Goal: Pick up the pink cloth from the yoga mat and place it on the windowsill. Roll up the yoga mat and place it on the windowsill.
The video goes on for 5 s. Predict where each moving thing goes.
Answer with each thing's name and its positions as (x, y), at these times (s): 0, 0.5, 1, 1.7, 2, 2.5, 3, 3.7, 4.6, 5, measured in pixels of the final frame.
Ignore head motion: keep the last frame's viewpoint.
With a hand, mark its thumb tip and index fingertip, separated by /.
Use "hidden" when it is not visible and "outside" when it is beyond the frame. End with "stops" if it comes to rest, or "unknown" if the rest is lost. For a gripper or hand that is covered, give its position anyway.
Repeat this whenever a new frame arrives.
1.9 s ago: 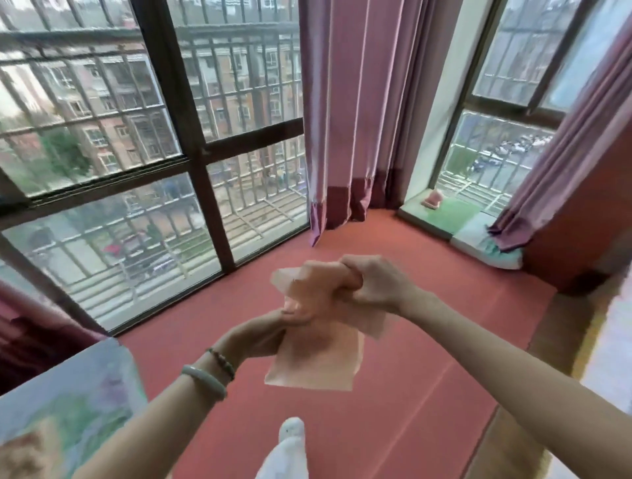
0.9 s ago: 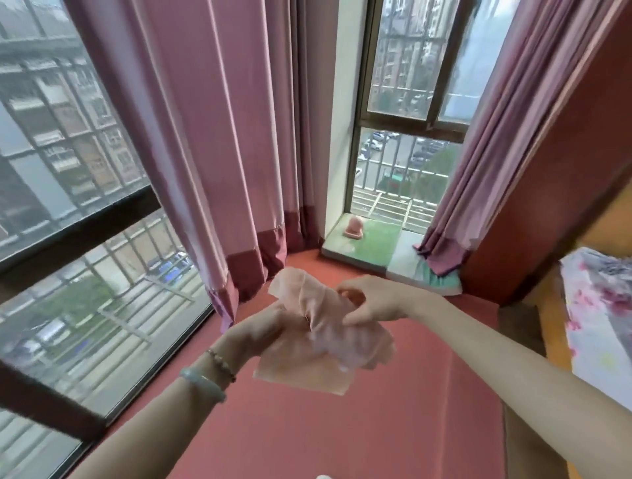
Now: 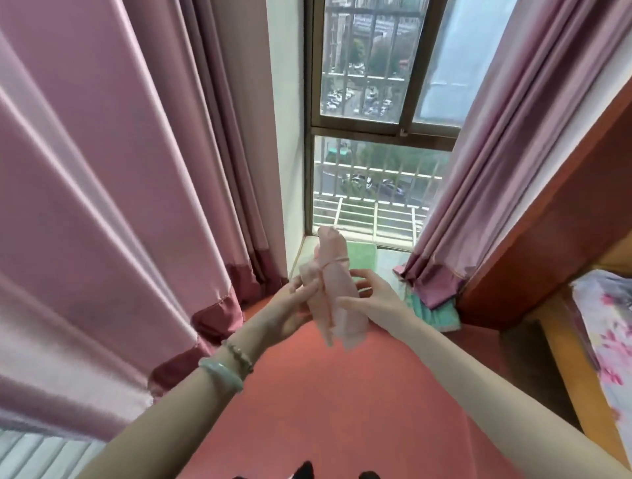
pink cloth: (333, 288) (328, 218) (328, 207) (315, 252) (311, 275) (312, 277) (313, 265) (344, 151) hidden hidden
left hand: (329, 286)/(329, 275) (326, 220)/(328, 224) (321, 211)/(325, 208) (310, 252)/(310, 249) (307, 276)/(307, 273) (311, 283)/(311, 275) (312, 264)/(309, 257) (372, 136)/(375, 125) (483, 148)/(544, 141) (605, 336)/outside
right hand: (334, 304)/(343, 275) (343, 221)/(350, 212) (335, 211)/(333, 206) (321, 254)/(318, 251) (316, 278)/(314, 275) (316, 282)/(315, 273) (324, 270)/(320, 263) (403, 145)/(411, 128) (513, 190)/(595, 184) outside

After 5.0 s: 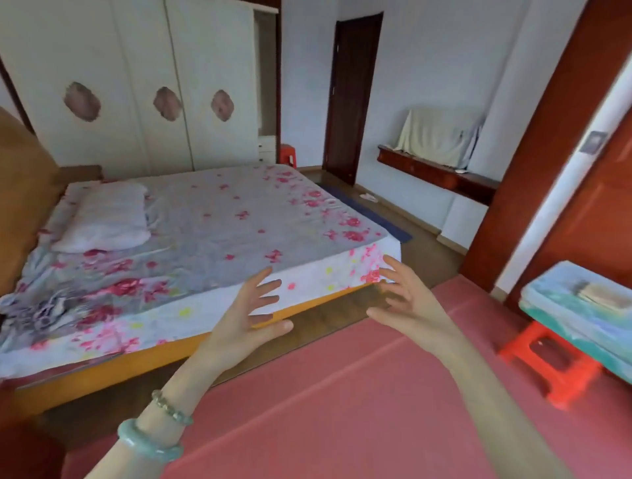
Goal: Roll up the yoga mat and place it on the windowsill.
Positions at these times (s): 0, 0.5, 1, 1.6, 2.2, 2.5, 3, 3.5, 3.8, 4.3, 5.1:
left hand: (292, 321)/(274, 266) (417, 249)/(398, 218) (432, 197)/(423, 181) (458, 174)/(448, 164) (454, 161)/(446, 153) (445, 151)/(439, 144) (434, 147)/(428, 140) (427, 149)/(418, 145) (416, 156)/(408, 152) (407, 171)/(399, 170) (392, 231)/(385, 229)
right hand: (366, 311)/(379, 255) (462, 247)/(476, 216) (463, 199)/(477, 181) (481, 175)/(490, 163) (472, 157)/(474, 152) (459, 148)/(462, 141) (446, 145)/(448, 138) (437, 144)/(435, 139) (427, 149)/(425, 144) (418, 166)/(415, 163) (400, 225)/(397, 223)

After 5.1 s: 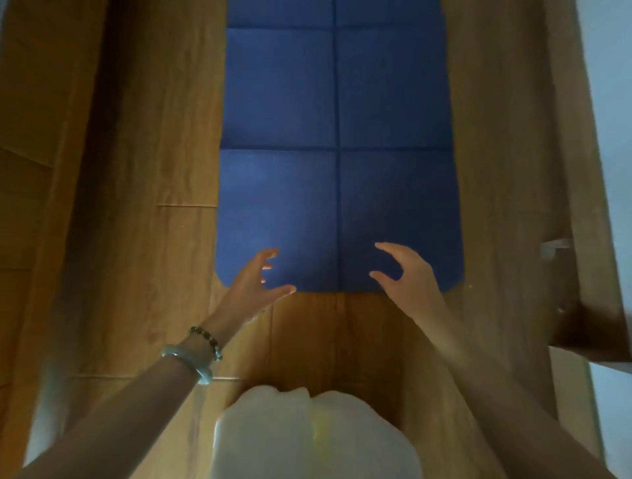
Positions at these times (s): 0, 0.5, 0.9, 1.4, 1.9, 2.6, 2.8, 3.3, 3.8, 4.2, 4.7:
blue and green yoga mat: (337, 133) (337, 133) (331, 184) (332, 171) (333, 171) (332, 172) (332, 172) (332, 174) (325, 174) stops
left hand: (294, 286)/(280, 250) (298, 303)/(295, 273) (301, 275)/(298, 275) (288, 263)/(301, 253) (306, 271)/(303, 254) (306, 265)/(303, 254) (306, 263)/(303, 254) (305, 259)/(303, 254) (296, 252)/(290, 249) (298, 252)/(293, 246) (296, 253)/(294, 243)
right hand: (371, 272)/(376, 244) (363, 300)/(362, 268) (366, 278)/(361, 276) (362, 255)/(364, 255) (361, 251)/(360, 253) (365, 254)/(363, 253) (363, 262)/(365, 253) (368, 262)/(366, 251) (358, 252)/(365, 252) (354, 248)/(360, 241) (358, 263)/(368, 248)

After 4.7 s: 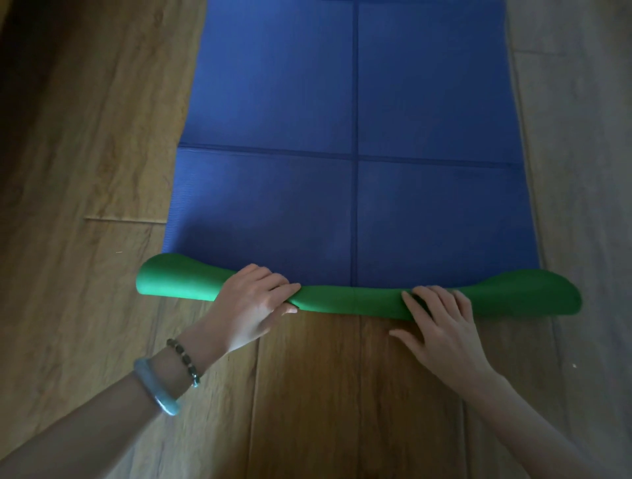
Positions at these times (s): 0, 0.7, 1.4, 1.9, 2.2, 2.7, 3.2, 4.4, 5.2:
blue and green yoga mat: (355, 166) (356, 124) (356, 113) (343, 130) (342, 134) (341, 124) (341, 114) (337, 129) (339, 121)
left hand: (297, 305)/(293, 286) (303, 256)/(296, 249) (299, 248)/(280, 247) (274, 268)/(261, 266) (277, 276)/(266, 253) (284, 265)/(277, 244) (288, 259)/(261, 225) (290, 275)/(269, 241) (291, 260)/(268, 225)
right hand: (397, 323)/(410, 298) (398, 255)/(398, 251) (405, 280)/(416, 252) (388, 278)/(391, 263) (386, 274)/(396, 260) (384, 276)/(396, 257) (382, 248)/(393, 242) (385, 242)/(392, 241) (372, 257)/(386, 227)

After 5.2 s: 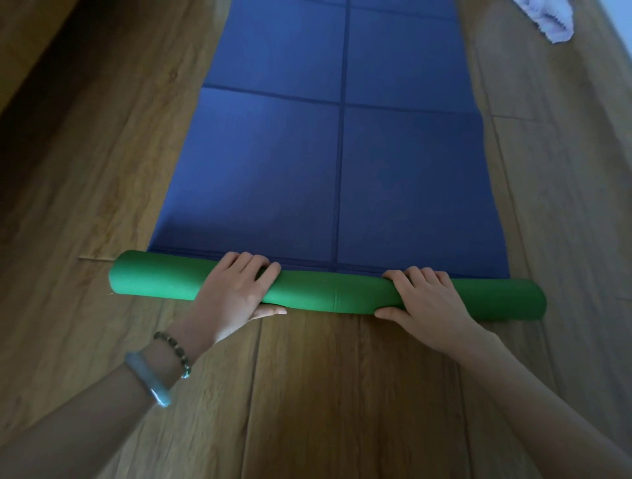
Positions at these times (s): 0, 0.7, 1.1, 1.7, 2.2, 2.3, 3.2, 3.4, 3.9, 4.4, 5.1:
blue and green yoga mat: (340, 173) (339, 184) (336, 186) (338, 170) (338, 189) (337, 188) (338, 171) (338, 165) (335, 185) (334, 178) (336, 168)
left hand: (289, 306)/(267, 269) (287, 317)/(272, 276) (288, 339)/(261, 277) (285, 301)/(274, 261) (289, 337)/(275, 286) (294, 341)/(275, 283) (289, 316)/(281, 247) (286, 296)/(292, 243) (274, 330)/(281, 284) (283, 324)/(281, 259) (281, 306)/(279, 238)
right hand: (372, 305)/(384, 273) (398, 355)/(382, 289) (397, 353)/(385, 293) (391, 322)/(380, 268) (380, 331)/(370, 282) (380, 327)/(371, 284) (384, 293)/(371, 251) (384, 300)/(369, 257) (396, 344)/(379, 281) (381, 314)/(364, 259) (389, 289)/(376, 242)

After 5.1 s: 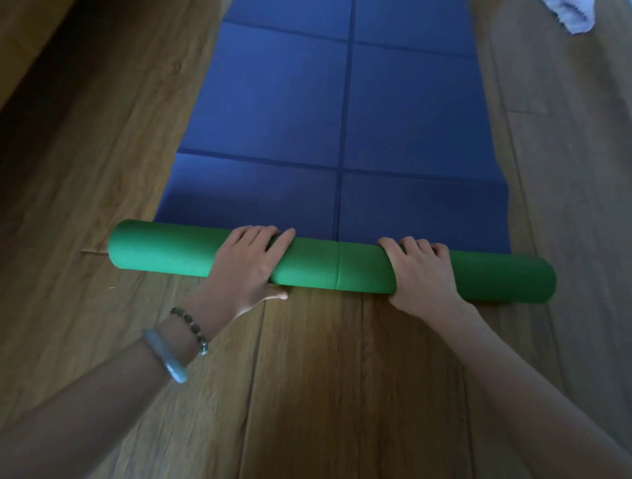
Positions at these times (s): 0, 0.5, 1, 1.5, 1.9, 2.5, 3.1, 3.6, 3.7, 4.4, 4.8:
blue and green yoga mat: (342, 163) (341, 179) (340, 190) (339, 182) (341, 172) (341, 165) (342, 189) (343, 180) (342, 177) (345, 166) (343, 173)
left hand: (283, 304)/(281, 234) (275, 330)/(286, 276) (273, 338)/(288, 278) (268, 349)/(280, 264) (280, 298)/(300, 241) (275, 288)/(287, 231) (259, 338)/(280, 291) (265, 348)/(276, 261) (256, 335)/(277, 258) (269, 313)/(278, 233) (269, 304)/(291, 244)
right hand: (394, 289)/(381, 240) (395, 342)/(374, 286) (384, 339)/(372, 280) (390, 326)/(373, 256) (395, 308)/(382, 249) (386, 300)/(372, 239) (381, 348)/(372, 277) (389, 338)/(371, 277) (387, 335)/(372, 275) (386, 302)/(379, 237) (390, 322)/(374, 254)

